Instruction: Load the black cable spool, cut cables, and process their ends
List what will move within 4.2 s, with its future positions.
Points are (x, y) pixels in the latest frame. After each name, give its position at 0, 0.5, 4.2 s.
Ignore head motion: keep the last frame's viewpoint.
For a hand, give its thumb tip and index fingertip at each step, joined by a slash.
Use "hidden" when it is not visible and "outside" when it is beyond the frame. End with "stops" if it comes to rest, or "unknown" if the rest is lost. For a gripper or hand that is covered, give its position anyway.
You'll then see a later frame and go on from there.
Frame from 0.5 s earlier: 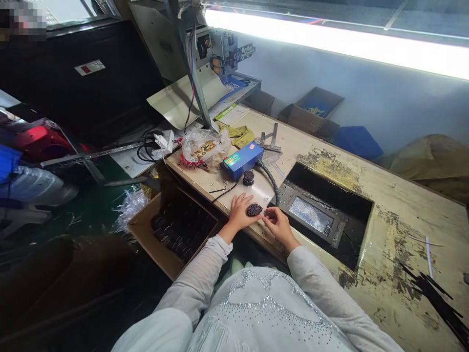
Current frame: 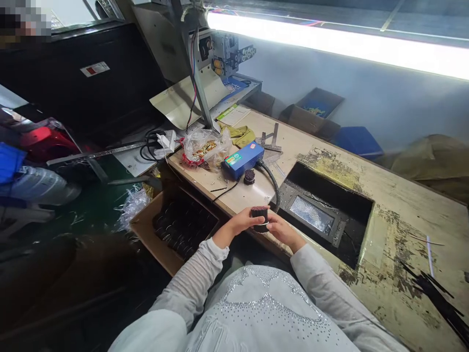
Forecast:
left hand: (266, 219)/(270, 208) (272, 226)/(271, 208) (260, 232)/(247, 206)
right hand: (264, 225)/(255, 220) (254, 237)/(250, 233) unknown

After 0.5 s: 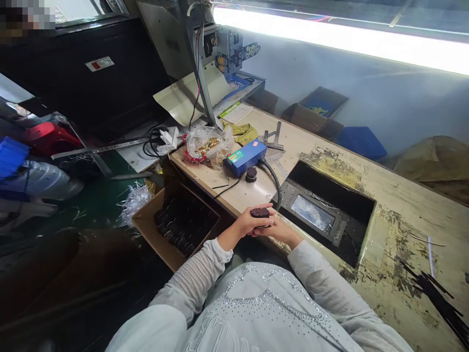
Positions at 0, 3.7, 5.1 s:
left hand: (274, 223)/(273, 205) (262, 229)/(249, 203) (259, 224)/(253, 200)

